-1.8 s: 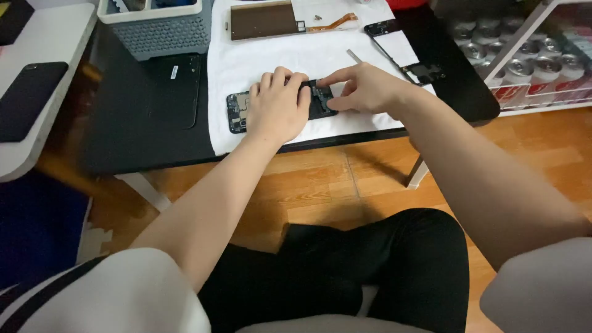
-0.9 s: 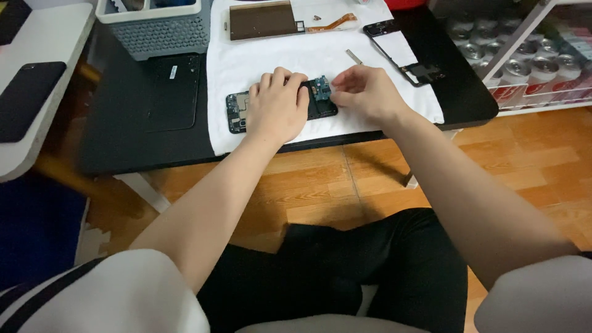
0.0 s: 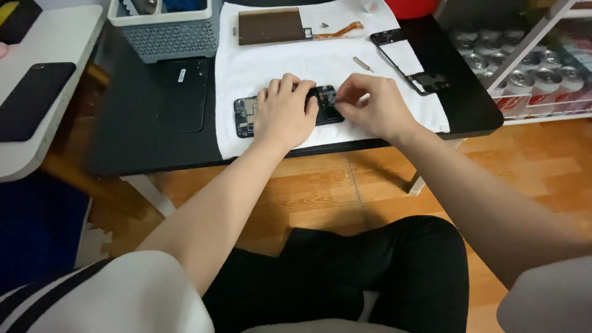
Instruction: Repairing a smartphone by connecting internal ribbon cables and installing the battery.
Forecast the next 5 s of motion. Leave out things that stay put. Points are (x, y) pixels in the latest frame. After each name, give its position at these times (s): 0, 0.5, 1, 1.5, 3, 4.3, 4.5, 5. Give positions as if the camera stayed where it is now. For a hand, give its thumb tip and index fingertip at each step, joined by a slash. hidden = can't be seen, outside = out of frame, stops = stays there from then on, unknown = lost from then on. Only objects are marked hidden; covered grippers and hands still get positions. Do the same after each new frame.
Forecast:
left hand: (313, 97)/(313, 88) (313, 99)/(312, 89) (313, 98)/(313, 88) (312, 99)/(313, 90) (327, 104)/(323, 96) (328, 103)/(334, 92) (329, 104)/(333, 89) (330, 101)/(331, 85)
right hand: (342, 109)/(337, 99) (341, 110)/(338, 99) (345, 110)/(336, 94) (337, 108)/(330, 99) (332, 107)/(333, 86) (344, 107)/(337, 91) stops

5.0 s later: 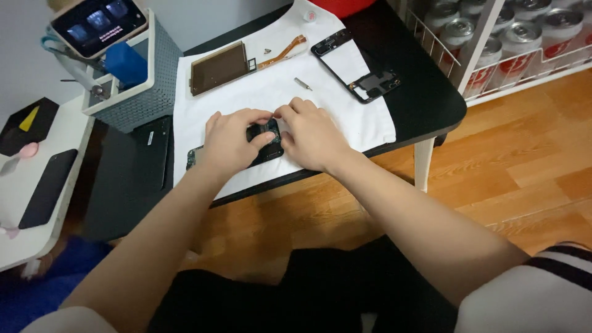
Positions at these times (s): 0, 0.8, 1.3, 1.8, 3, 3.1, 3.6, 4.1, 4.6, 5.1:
small blue circuit board: (271, 130) (253, 139) (219, 150) (209, 161) stops
short thin flex cable with silver strip: (296, 55) (296, 55) (301, 52) (305, 49) (266, 90) (263, 114) (262, 133) (227, 154) stops
left hand: (269, 134)/(269, 116) (260, 131)/(262, 114) (195, 151)/(206, 140) (192, 154)/(205, 145) (182, 152)/(197, 148) stops
right hand: (286, 136)/(279, 119) (277, 130)/(278, 128) (266, 117)/(283, 113) (302, 48)/(306, 42) (260, 83)/(262, 89) (258, 109)/(262, 109) (251, 128)/(257, 132) (230, 150)/(227, 146) (226, 148)/(224, 143) (229, 141)/(226, 141)

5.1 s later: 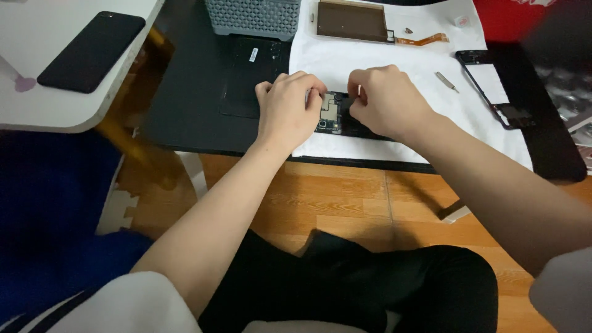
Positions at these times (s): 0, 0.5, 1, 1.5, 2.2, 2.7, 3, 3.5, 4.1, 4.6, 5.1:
left hand: (314, 93)/(326, 96) (316, 93)/(328, 96) (314, 92)/(327, 94) (313, 91)/(326, 101) (316, 94)/(326, 103) (328, 103)/(338, 107) (330, 104)/(338, 107) (331, 106)/(333, 110) (318, 95)/(330, 98) (318, 96)/(330, 99) (320, 96)/(331, 105)
right hand: (360, 102)/(355, 100) (353, 102)/(353, 94) (337, 107)/(349, 104) stops

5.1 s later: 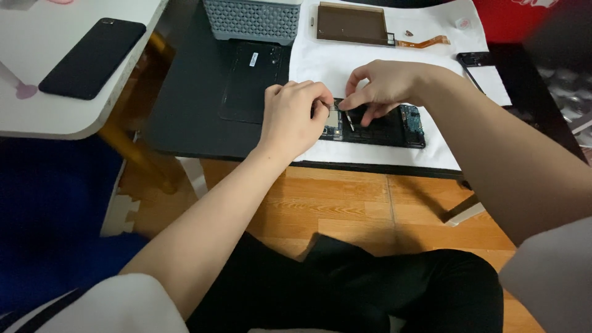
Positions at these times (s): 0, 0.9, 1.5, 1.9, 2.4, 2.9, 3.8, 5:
wide orange ribbon cable: (426, 43) (426, 43) (426, 43) (426, 43) (426, 43) (426, 43) hidden (405, 47)
left hand: (319, 100)/(330, 108) (321, 100)/(330, 108) (318, 102)/(327, 109) (318, 102)/(329, 108) (320, 109)/(330, 112) (328, 93)/(329, 95) (317, 107)/(344, 74) (323, 88)/(338, 75)
right hand: (337, 108)/(349, 102) (334, 105)/(348, 102) (334, 107)/(347, 103) (336, 110)/(346, 104) (336, 110)/(349, 103) (373, 78)/(372, 74) (395, 47)/(403, 48) (413, 43)/(411, 47)

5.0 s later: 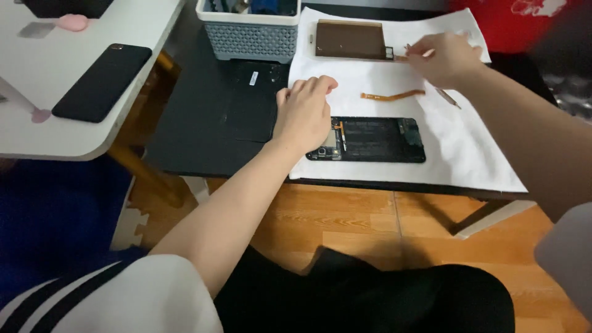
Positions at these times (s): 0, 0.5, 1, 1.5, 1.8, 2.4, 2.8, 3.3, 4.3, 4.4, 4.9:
wide orange ribbon cable: (403, 58) (402, 59) (395, 37) (343, 132) (341, 131) (359, 131) stops
left hand: (321, 102)/(336, 89) (325, 103)/(336, 89) (326, 101)/(337, 91) (318, 91)/(332, 82) (318, 92)/(331, 85) (323, 98)/(335, 90) (324, 117)/(342, 86) (319, 110)/(342, 84) stops
right hand: (411, 55)/(410, 58) (397, 62)/(413, 58) (397, 39)/(395, 38) (339, 130)/(353, 138) (336, 130)/(354, 138) (336, 134)/(353, 138) (335, 133)/(353, 138) (336, 132)/(348, 134) (334, 136)/(354, 139) (334, 136)/(355, 139) (337, 137)/(348, 137)

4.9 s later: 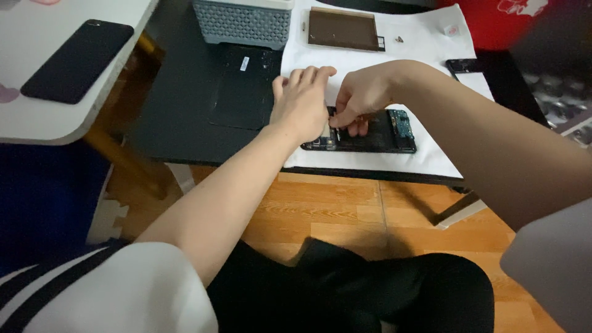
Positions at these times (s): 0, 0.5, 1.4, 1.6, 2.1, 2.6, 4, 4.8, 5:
right hand: (331, 127)/(341, 128) (332, 124)/(341, 130) (329, 126)/(341, 131) (332, 123)/(344, 128) (327, 127)/(341, 130) (330, 127)/(341, 131) (378, 123)/(408, 125) (399, 120)/(410, 132) (399, 119)/(418, 136)

